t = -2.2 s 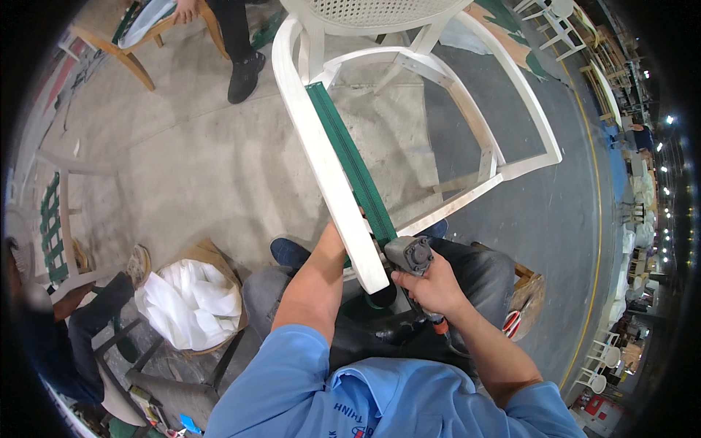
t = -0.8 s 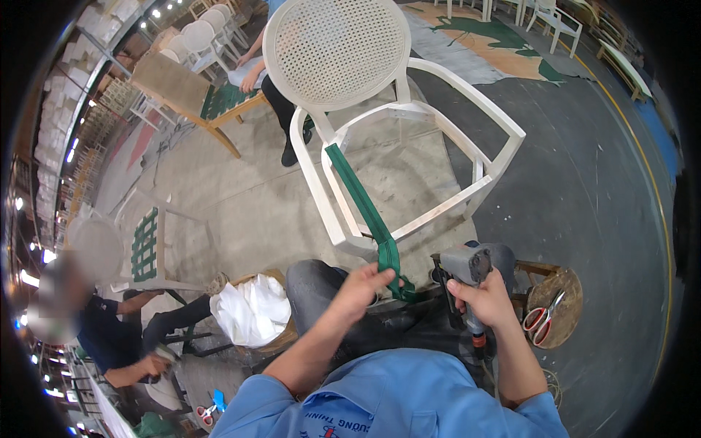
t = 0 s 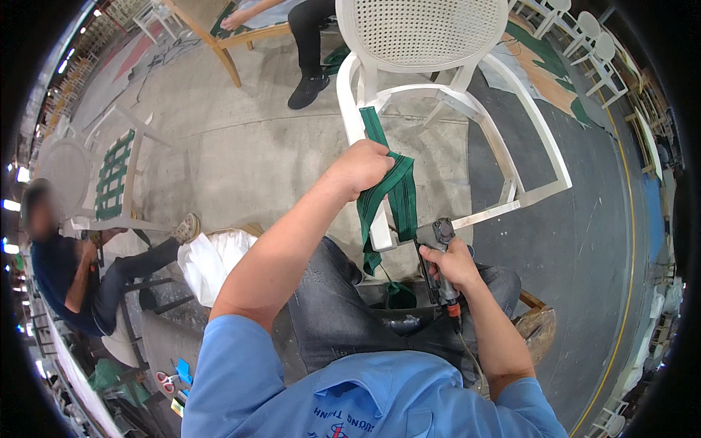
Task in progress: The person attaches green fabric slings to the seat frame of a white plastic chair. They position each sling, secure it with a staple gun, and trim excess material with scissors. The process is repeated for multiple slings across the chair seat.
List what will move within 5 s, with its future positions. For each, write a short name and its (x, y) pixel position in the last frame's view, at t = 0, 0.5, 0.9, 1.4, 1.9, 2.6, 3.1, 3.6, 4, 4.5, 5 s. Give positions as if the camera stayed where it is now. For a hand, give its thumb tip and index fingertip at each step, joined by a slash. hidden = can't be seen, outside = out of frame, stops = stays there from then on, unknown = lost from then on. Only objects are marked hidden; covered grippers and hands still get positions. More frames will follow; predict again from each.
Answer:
white armchair frame with cane back: (438, 109) (434, 107) (436, 103) (441, 108) (465, 129) (462, 121) (453, 124) (449, 129) (447, 119) (436, 118) (432, 117)
gray pneumatic staple gun: (439, 252) (430, 251) (425, 252) (451, 264) (566, 359) (544, 346) stops
red-handled scissors: (520, 346) (520, 346) (520, 346) (520, 346) (520, 346) (520, 346) (517, 343) (525, 349) (476, 276) (424, 243) (421, 242)
long green webbing strap: (370, 224) (370, 226) (367, 233) (369, 239) (414, 276) (384, 266) (395, 270) (375, 294) (390, 266) (378, 253) (379, 254)
left hand: (394, 162)/(395, 167) (398, 162)/(394, 157) (399, 169)/(400, 155) (403, 162)/(400, 156) (402, 188)/(397, 177) (351, 239)/(352, 218) (359, 249)/(366, 209) (363, 284)/(355, 246) (370, 194)/(378, 175) (355, 188)/(360, 175) (366, 189)/(374, 172)
right hand: (421, 251)/(426, 251) (416, 252)/(425, 244) (412, 254)/(420, 246) (436, 257)/(440, 257) (563, 343)/(561, 344) (543, 334)/(537, 345) (512, 343)/(528, 337) (527, 339)/(528, 329) (465, 281)/(471, 260) (427, 250)/(419, 235) (420, 247)/(415, 235)

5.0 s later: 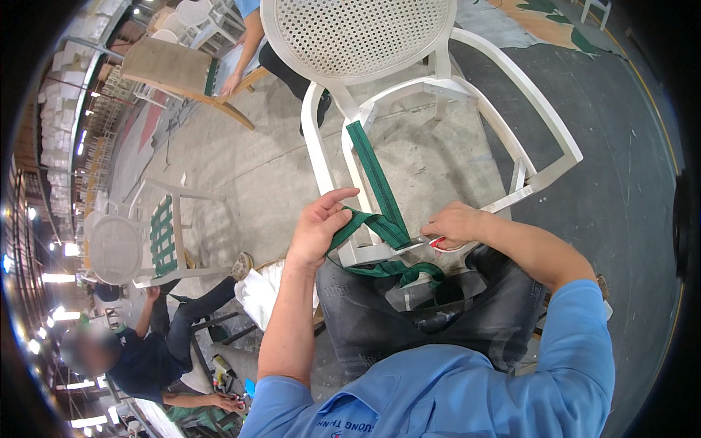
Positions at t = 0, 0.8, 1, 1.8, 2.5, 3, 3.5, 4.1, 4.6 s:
white armchair frame with cane back: (405, 115) (422, 115) (428, 118) (411, 110) (411, 110) (411, 110) (399, 109) (401, 120) (391, 110)
red-handled scissors: (430, 242) (515, 246) (572, 310) (565, 322) stops
short green webbing sling: (378, 182) (343, 193) stops
long green webbing strap: (378, 266) (392, 264) (424, 280) (402, 313) (475, 261) (519, 249) (496, 233) (576, 232) (434, 234)
left hand: (351, 211)/(357, 192) (355, 255)/(358, 236) (376, 261)/(382, 240) (351, 377)/(363, 355) (461, 296)/(470, 298) (362, 288)/(360, 275) (319, 229)/(302, 215) (290, 260)/(267, 248) (425, 219)/(433, 218)
right hand: (438, 244)/(431, 234) (498, 257)/(513, 235) (563, 305)/(581, 301) (447, 278)/(445, 282) (501, 327)/(453, 308) (609, 182)/(593, 174) (561, 158)/(548, 172) (566, 236)/(558, 223) (436, 265)/(427, 262)

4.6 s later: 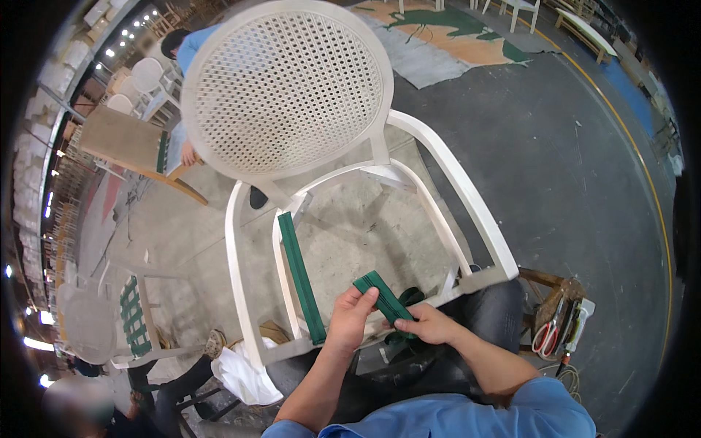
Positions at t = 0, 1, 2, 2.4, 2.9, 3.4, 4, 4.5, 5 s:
long green webbing strap: (386, 299) (415, 313) (428, 262) (428, 239) (425, 235) (422, 233) (421, 238) (412, 240) (420, 236)
left hand: (372, 289)/(382, 285) (406, 287)/(408, 286) (412, 217)/(411, 215) (409, 179)/(408, 182) (397, 172)/(395, 181) (393, 165)/(398, 169) (391, 169)/(388, 176) (389, 165)/(396, 165) (399, 159)/(399, 162)
right hand: (394, 326)/(386, 324) (424, 290)/(423, 284) (517, 176)/(516, 167) (415, 180)/(412, 176) (402, 163)/(403, 163) (399, 163)/(401, 161) (410, 164)/(408, 160) (599, 313)/(596, 317) (574, 337)/(580, 335)

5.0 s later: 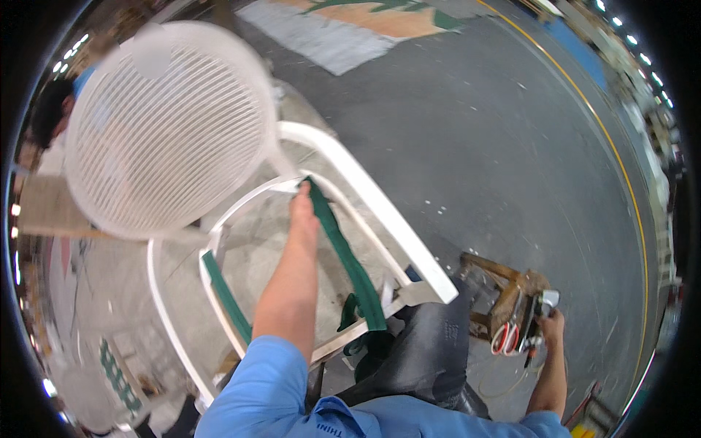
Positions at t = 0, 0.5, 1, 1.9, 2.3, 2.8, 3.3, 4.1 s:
gray pneumatic staple gun: (541, 312) (576, 274) (306, 187) (322, 182) (315, 186) (315, 194) (320, 189) (532, 310)
long green webbing strap: (348, 254) (350, 251) (357, 247) (357, 249) (354, 248) (356, 247) (354, 247) (328, 261)
left hand: (307, 177)/(309, 178) (301, 181)/(298, 186) (308, 179)/(304, 186) (311, 180)/(306, 189) (311, 185)/(305, 190) (322, 198)/(321, 199) (340, 217)/(342, 214) (357, 315)/(367, 316)
right hand: (537, 317)/(544, 312) (577, 271)/(577, 256) (290, 190)/(301, 184) (304, 181)/(312, 184) (298, 187)/(309, 186) (297, 195)/(307, 191) (302, 188)/(312, 186) (535, 297)/(529, 277)

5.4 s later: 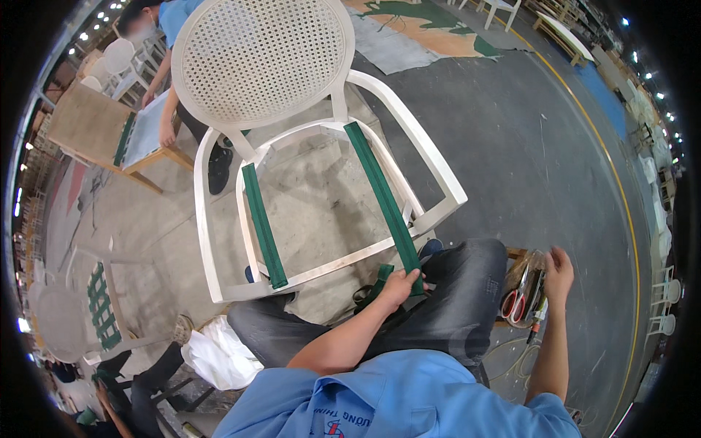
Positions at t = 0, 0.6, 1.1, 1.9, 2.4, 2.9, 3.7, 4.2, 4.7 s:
white armchair frame with cane back: (301, 142) (301, 142) (294, 147) (274, 155) (302, 162) (316, 170) (297, 147) (292, 170) (286, 184)
long green webbing strap: (386, 199) (375, 192) (371, 190) (364, 190) (369, 189) (364, 200) (369, 194) (356, 190) (342, 186)
left hand: (419, 268)/(424, 275) (415, 286)/(404, 289) (407, 247)/(388, 245) (399, 246)/(373, 247) (406, 245)/(382, 248) (405, 255)/(391, 253) (396, 245)/(392, 249) (388, 228)/(396, 237) (374, 218)/(384, 224)
right hand: (549, 254)/(553, 248) (395, 261)/(409, 263) (395, 264)/(404, 260) (407, 242)/(387, 240) (406, 231)/(399, 226) (411, 248)/(403, 244) (404, 232)/(396, 229) (394, 226)/(387, 223) (386, 213)/(378, 210)

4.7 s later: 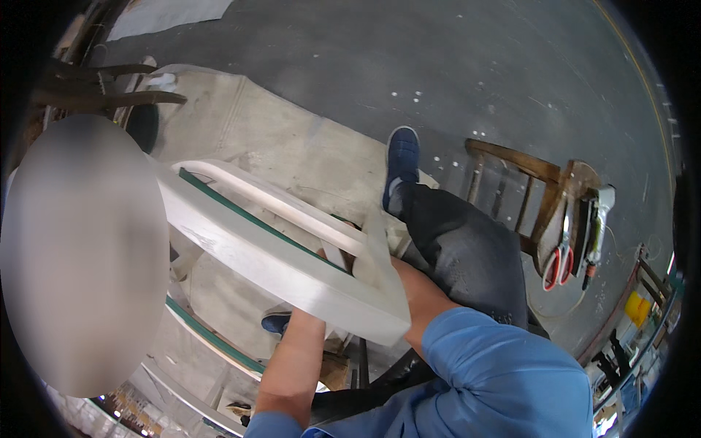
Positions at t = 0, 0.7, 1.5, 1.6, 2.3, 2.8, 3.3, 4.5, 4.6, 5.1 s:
white armchair frame with cane back: (208, 263) (195, 280) (174, 277) (173, 283) (179, 281) (181, 283) (181, 281) (156, 326) stops
gray pneumatic staple gun: (596, 228) (596, 228) (620, 227) (621, 232) (413, 301) (405, 290) (407, 298) (457, 353) (465, 361) (410, 307)
long green webbing strap: (254, 219) (275, 214) (289, 193) (284, 197) (297, 176) (296, 178) (300, 177) (275, 206) (276, 204) (262, 242)
left hand: (316, 231)/(335, 224) (304, 204)/(323, 189) (329, 202)/(345, 201) (326, 205)/(342, 201) (350, 197)/(360, 195) (349, 198)/(360, 197) (352, 197)/(363, 196) (379, 264)/(357, 248) (386, 261)/(370, 245) (316, 271)/(328, 260)
right hand: (331, 195)/(318, 198) (534, 279)/(524, 266) (612, 221)/(617, 209) (615, 225)/(621, 212) (386, 316)/(400, 296) (382, 306)/(394, 288) (380, 314)/(390, 292) (425, 383)/(419, 331) (435, 391)/(432, 337) (383, 331)/(388, 316)

